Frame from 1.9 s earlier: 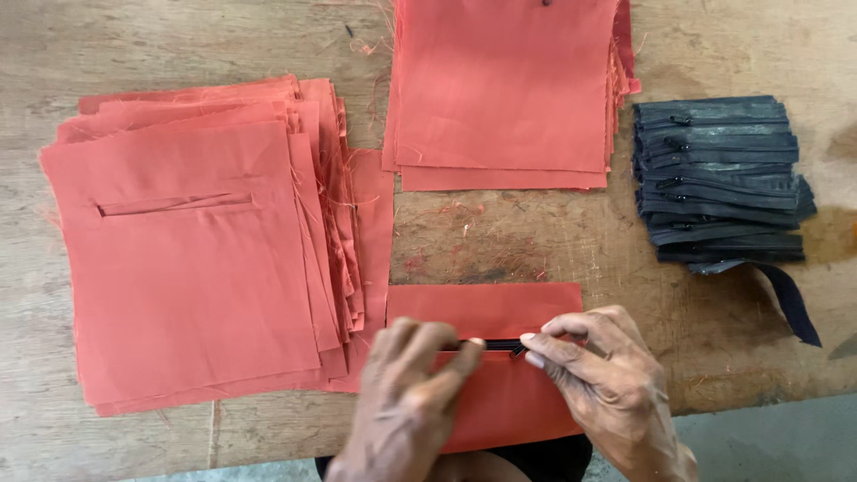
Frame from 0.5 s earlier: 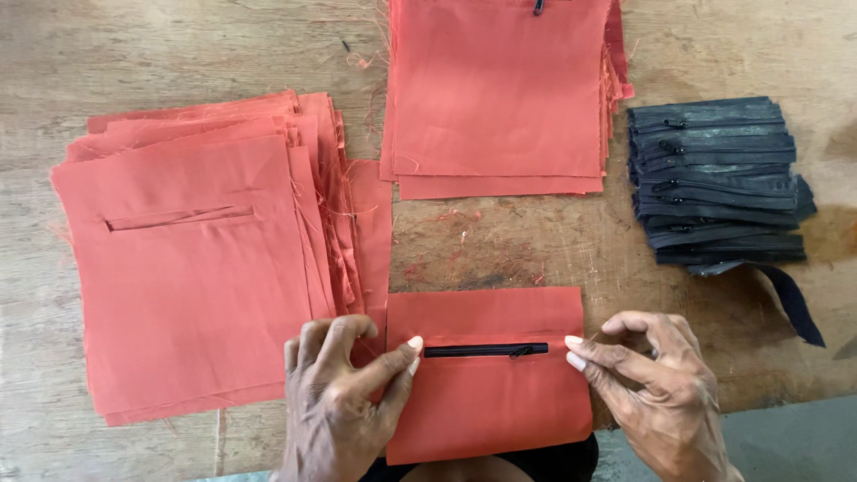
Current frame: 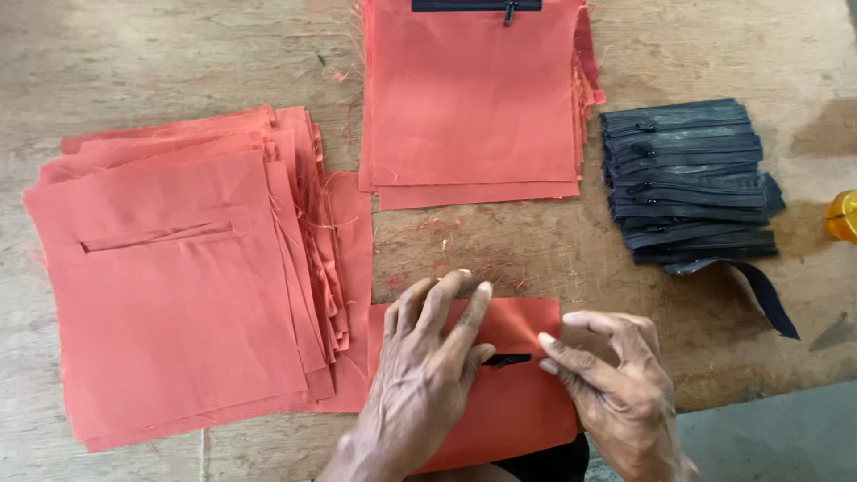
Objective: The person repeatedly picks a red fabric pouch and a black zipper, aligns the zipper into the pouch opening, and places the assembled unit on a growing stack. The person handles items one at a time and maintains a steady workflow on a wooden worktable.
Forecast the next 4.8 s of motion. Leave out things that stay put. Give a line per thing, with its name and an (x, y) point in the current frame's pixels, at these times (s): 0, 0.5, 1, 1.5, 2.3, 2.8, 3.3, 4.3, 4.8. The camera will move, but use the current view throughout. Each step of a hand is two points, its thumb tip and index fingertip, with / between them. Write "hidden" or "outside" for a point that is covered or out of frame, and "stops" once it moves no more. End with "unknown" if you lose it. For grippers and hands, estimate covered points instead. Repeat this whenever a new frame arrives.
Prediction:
red fabric pouch panel with black zipper: (479, 383) (489, 402) (524, 403) (530, 410) (539, 386) (551, 362) (579, 331) (559, 368) (567, 363)
left hand: (477, 351)/(488, 306) (486, 350)/(493, 331) (504, 377)/(531, 328) (491, 378)/(545, 322) (497, 358)/(532, 294) (537, 335)/(555, 264) (492, 329)/(492, 267) (544, 316)/(567, 299) (507, 315)/(511, 300)
right hand: (545, 365)/(541, 336) (537, 389)/(560, 290) (554, 363)/(549, 336) (555, 365)/(551, 346) (560, 348)/(564, 297) (561, 327)/(566, 282) (627, 288)/(640, 254) (603, 306)/(602, 283) (634, 293)/(638, 270)

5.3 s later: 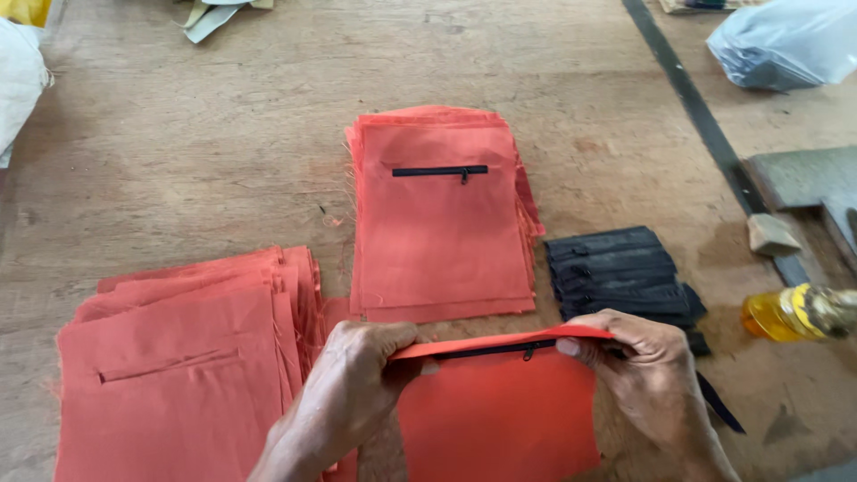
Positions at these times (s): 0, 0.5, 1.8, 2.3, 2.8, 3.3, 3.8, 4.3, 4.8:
red fabric pouch panel with black zipper: (498, 402) (452, 222) (445, 220) stops
black zipper: hidden hidden (700, 431) (727, 427) (696, 415) (670, 370) (577, 440) (527, 463) (516, 449)
black zipper: (645, 337) (645, 337) (645, 337) (674, 350) (677, 341) stops
left hand: (430, 360)/(409, 355) (446, 245)/(422, 188) (613, 371)/(638, 332) (587, 412)/(635, 364) (664, 364)/(673, 317) (657, 373)/(654, 366) (576, 448)/(580, 424) (519, 466)/(530, 450) (510, 469)/(516, 446)
right hand: (567, 347)/(566, 333) (503, 179)/(503, 162) (698, 420)/(707, 401) (729, 390)/(732, 381) (702, 401)/(699, 384) (677, 408)/(678, 393) (586, 427)/(582, 399) (537, 467)/(531, 438) (541, 446)/(542, 406)

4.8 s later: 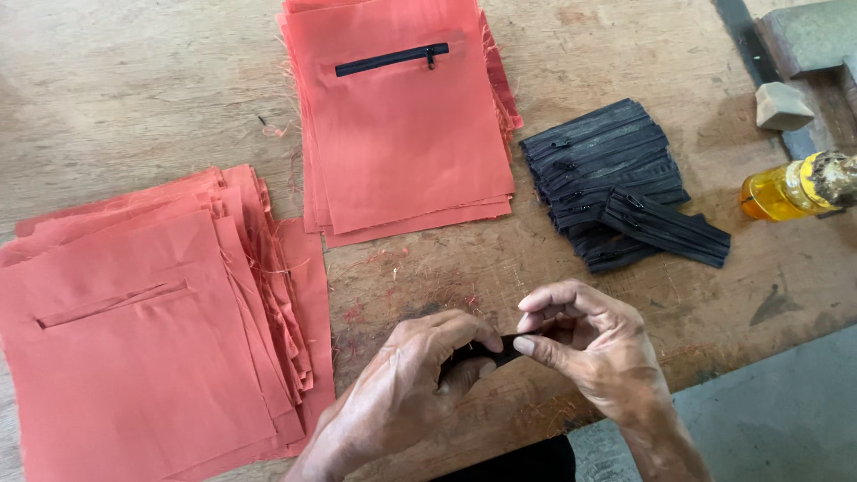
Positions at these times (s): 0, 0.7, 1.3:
black zipper: (495, 349) (491, 336) (495, 331)
left hand: (487, 368)/(493, 346) (498, 344)/(496, 331) (487, 349)/(492, 330)
right hand: (523, 345)/(524, 307) (510, 345)/(533, 285) (519, 331)/(510, 322)

